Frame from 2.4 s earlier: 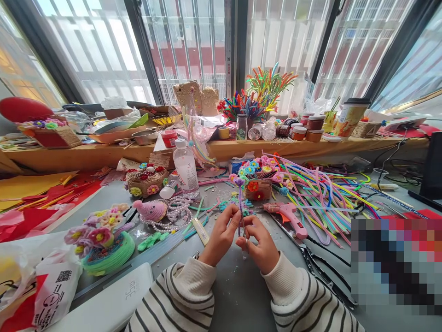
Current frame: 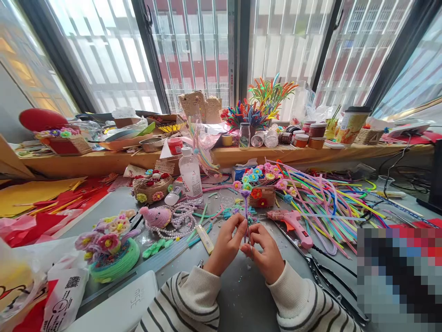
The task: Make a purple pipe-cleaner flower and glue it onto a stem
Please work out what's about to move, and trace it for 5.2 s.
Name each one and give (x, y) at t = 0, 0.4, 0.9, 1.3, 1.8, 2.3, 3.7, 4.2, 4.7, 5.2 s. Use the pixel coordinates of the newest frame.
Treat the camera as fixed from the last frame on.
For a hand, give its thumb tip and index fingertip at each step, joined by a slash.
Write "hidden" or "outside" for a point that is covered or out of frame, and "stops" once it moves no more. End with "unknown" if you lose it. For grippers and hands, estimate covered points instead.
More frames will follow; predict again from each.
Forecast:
purple pipe-cleaner flower with stem: (246, 209) (244, 209) (247, 212) (245, 213) (249, 215) (246, 212) (245, 216) (244, 217) (244, 218) (248, 219)

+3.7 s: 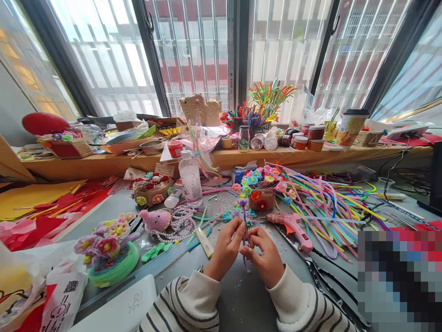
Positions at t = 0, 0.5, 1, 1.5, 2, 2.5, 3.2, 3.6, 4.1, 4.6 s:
purple pipe-cleaner flower with stem: (244, 219) (243, 220) (244, 221) (248, 223) (246, 222) (240, 216) (233, 214) (240, 211) (244, 210) (249, 214)
small metal scissors: (247, 238) (247, 240) (248, 240) (249, 239) (250, 240) (248, 237) (254, 232) (260, 231) (249, 235) (247, 241)
left hand: (245, 224)/(241, 236) (243, 223)/(242, 233) (244, 223)/(242, 234) (247, 226)/(245, 238) (246, 225)/(242, 237) (240, 220)/(240, 230) (236, 217)/(236, 223) (248, 225)/(247, 230) (243, 221)/(244, 231) (246, 226)/(243, 237)
right hand: (242, 246)/(251, 257) (240, 247)/(250, 257) (241, 247)/(251, 258) (246, 247)/(246, 257) (242, 246)/(251, 258) (244, 246)/(244, 260) (242, 242)/(244, 245) (247, 236)/(247, 241) (244, 246)/(240, 252) (240, 250)/(238, 254)

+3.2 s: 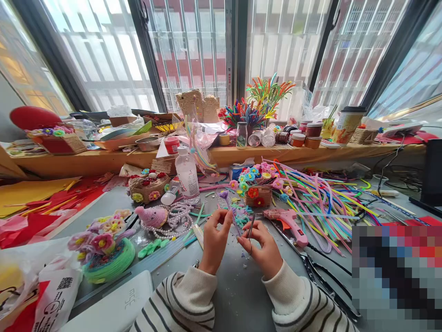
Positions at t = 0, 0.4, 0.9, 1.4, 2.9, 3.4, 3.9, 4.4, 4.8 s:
purple pipe-cleaner flower with stem: (230, 211) (236, 208) (241, 207) (246, 211) (243, 210) (243, 209) (244, 209) (247, 212) (243, 208)
small metal scissors: (251, 229) (256, 228) (245, 232) (243, 238) (244, 235) stops
left hand: (233, 214)/(233, 220) (245, 222)/(243, 227) (239, 218)/(240, 228) (242, 223)/(240, 234) stops
right hand: (239, 239)/(241, 242) (244, 233)/(244, 238) (240, 243)/(237, 249) (236, 246)/(235, 250) (241, 245)/(243, 255) (237, 247)/(244, 255) (239, 247)/(243, 257) (242, 246)/(237, 251) (238, 244)/(246, 255)

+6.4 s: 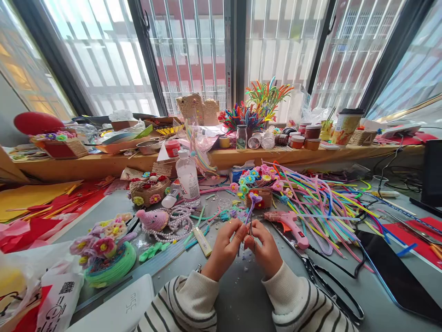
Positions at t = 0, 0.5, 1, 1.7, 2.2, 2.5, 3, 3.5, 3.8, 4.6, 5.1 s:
purple pipe-cleaner flower with stem: (249, 216) (248, 214) (249, 218) (244, 224) (242, 223) stops
small metal scissors: (250, 229) (252, 229) (251, 229) (246, 237) stops
left hand: (246, 227)/(242, 240) (244, 226)/(241, 241) (247, 230)/(242, 244) (243, 225)/(241, 237) stops
right hand: (247, 238)/(246, 248) (251, 243)/(243, 248) (246, 238)/(246, 245) (242, 245)/(237, 251) (242, 245)/(242, 256) (241, 246)/(241, 258) (240, 246)/(244, 259) stops

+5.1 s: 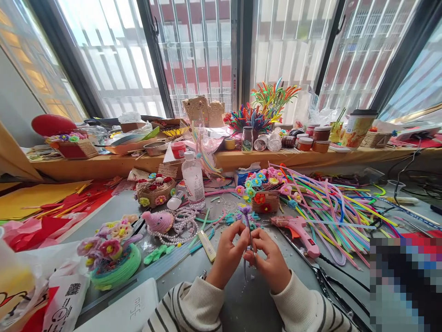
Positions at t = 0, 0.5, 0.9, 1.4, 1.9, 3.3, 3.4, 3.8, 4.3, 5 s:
purple pipe-cleaner flower with stem: (246, 229) (244, 226) (244, 224) (241, 221) (239, 219) (230, 217) (232, 216) (234, 217) (228, 213) (229, 213)
small metal scissors: (251, 243) (252, 240) (252, 238) (260, 233) (255, 236) (257, 237) (257, 237) (254, 238) (248, 246) (244, 264)
left hand: (248, 229)/(245, 242) (245, 227)/(245, 241) (246, 225)/(247, 235) (244, 222)/(243, 225) (244, 223)/(241, 227) (236, 219)/(234, 221) (237, 219)/(235, 222) (237, 220)/(236, 222) (232, 217)/(232, 220) (233, 217)/(233, 219)
right hand: (244, 251)/(252, 263) (245, 248)/(253, 264) (247, 248)/(248, 262) (248, 241)/(249, 244) (243, 248)/(243, 251) (246, 244)/(246, 242) (247, 243)/(247, 242) (244, 248)/(245, 250) (249, 262)/(236, 272) (239, 281)/(240, 285)

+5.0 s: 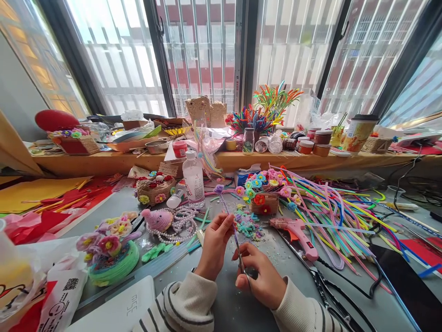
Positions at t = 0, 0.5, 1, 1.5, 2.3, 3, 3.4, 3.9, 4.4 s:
purple pipe-cleaner flower with stem: (228, 213) (221, 212) (223, 212) (227, 213) (224, 212) (241, 214) (245, 214) stops
small metal scissors: (242, 264) (242, 263) (243, 261) (243, 263) (246, 249) (258, 234) stops
left hand: (233, 217)/(232, 219) (226, 214)/(224, 215) (228, 215)/(227, 216) (232, 218)/(232, 222) (230, 216)/(228, 220) (247, 225)/(246, 232) stops
right hand: (237, 280)/(237, 285) (231, 270)/(245, 282) (235, 275)/(242, 281) (235, 279)/(241, 280) (238, 259)/(245, 276) (245, 244)/(245, 253) (244, 246)/(242, 250) (248, 241)/(245, 247) (247, 243)/(245, 251)

